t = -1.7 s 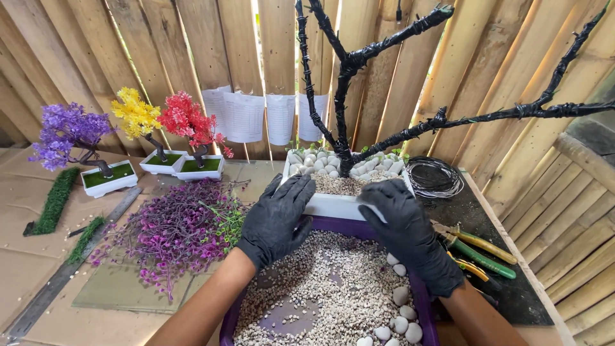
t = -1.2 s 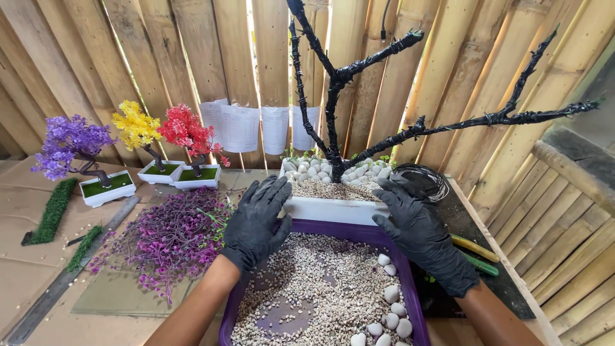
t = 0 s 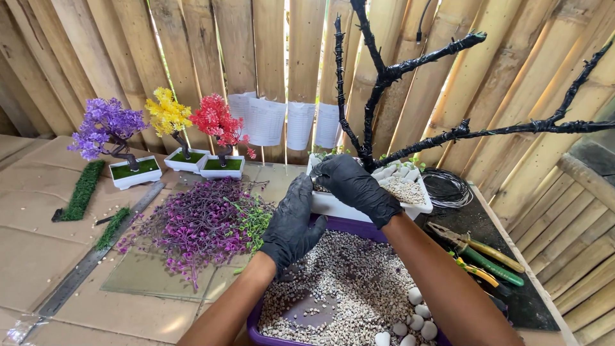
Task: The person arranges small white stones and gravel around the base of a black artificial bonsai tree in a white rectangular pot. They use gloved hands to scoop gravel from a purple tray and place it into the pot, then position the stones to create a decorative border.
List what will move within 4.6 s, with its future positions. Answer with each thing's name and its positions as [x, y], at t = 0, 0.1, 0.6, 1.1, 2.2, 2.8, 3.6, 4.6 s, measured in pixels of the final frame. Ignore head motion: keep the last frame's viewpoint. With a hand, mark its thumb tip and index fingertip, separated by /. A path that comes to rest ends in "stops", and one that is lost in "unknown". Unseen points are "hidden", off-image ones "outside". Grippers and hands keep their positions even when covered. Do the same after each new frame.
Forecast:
handful of small beige gravel: [319, 183] [320, 183] [327, 182] [365, 265] [325, 181] [328, 186] [396, 282] [406, 283]
left hand: [324, 220]/[311, 180] [323, 220]/[310, 180] [325, 208]/[321, 168] [313, 201]/[322, 170] [315, 210]/[307, 169] [320, 207]/[322, 171] [324, 211]/[329, 175] [339, 219]/[357, 183]
right hand: [313, 181]/[316, 173] [313, 181]/[316, 173] [326, 173]/[325, 167] [361, 262]/[360, 259] [323, 169]/[323, 169] [331, 185]/[332, 179] [388, 277]/[383, 272] [391, 277]/[388, 276]

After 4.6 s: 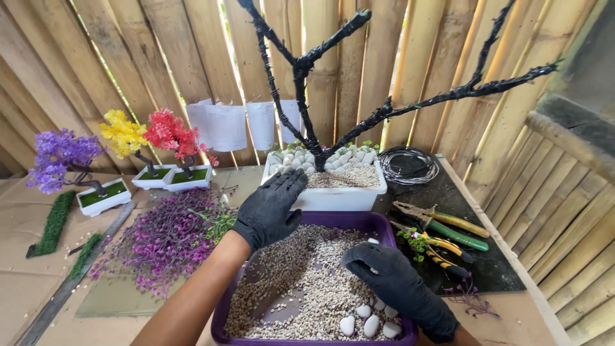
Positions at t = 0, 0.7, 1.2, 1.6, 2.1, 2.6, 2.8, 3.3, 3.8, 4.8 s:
handful of small beige gravel: [354, 266] [354, 177] [354, 177] [337, 278] [351, 176] [345, 270] [342, 272] [350, 174] [352, 176] [322, 181]
left hand: [297, 212]/[307, 175] [317, 219]/[326, 178] [318, 220]/[324, 177] [302, 217]/[302, 177] [304, 220]/[301, 179] stops
right hand: [348, 262]/[346, 262] [345, 224]/[345, 192] [328, 212]/[327, 178] [340, 276]/[336, 265] [342, 175]/[342, 172] [336, 275]/[335, 254] [337, 275]/[336, 261] [341, 171]/[340, 165] [346, 176]/[345, 172] [336, 211]/[330, 179]

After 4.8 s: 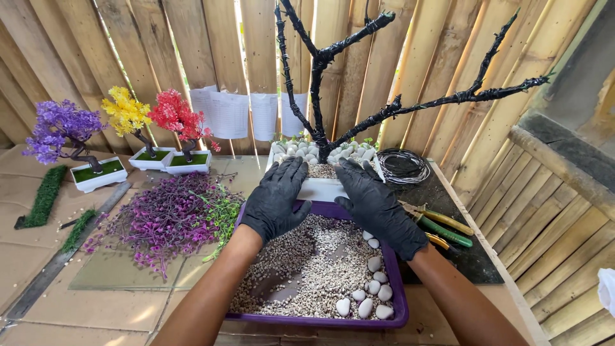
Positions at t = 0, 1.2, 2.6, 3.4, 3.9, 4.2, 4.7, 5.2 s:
handful of small beige gravel: [325, 171] [349, 167] [357, 166] [347, 221] [340, 256] [336, 262] [348, 164] [366, 166]
left hand: [310, 205]/[309, 164] [318, 210]/[320, 169] [347, 200]/[355, 168] [342, 199]/[351, 166] [328, 202]/[336, 164] [325, 203]/[333, 165] [322, 205]/[332, 168] [348, 203]/[358, 163]
right hand: [337, 200]/[333, 169] [344, 164]/[344, 158] [362, 198]/[360, 169] [347, 199]/[344, 162] [343, 264]/[343, 258] [336, 265]/[339, 270] [343, 155]/[344, 155] [364, 157]/[363, 154]

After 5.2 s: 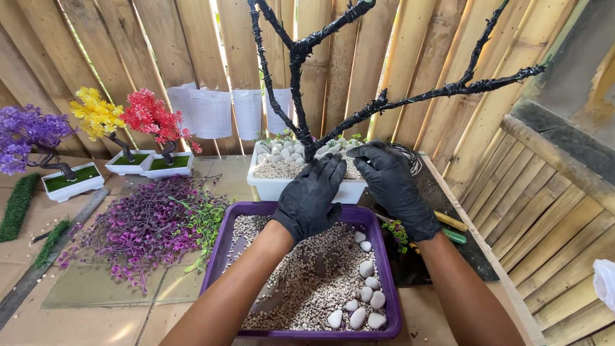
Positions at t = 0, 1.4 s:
handful of small beige gravel: [353, 168] [340, 173]
left hand: [336, 207]/[345, 165] [304, 208]/[305, 166]
right hand: [351, 159]/[350, 155] [360, 255]/[351, 241]

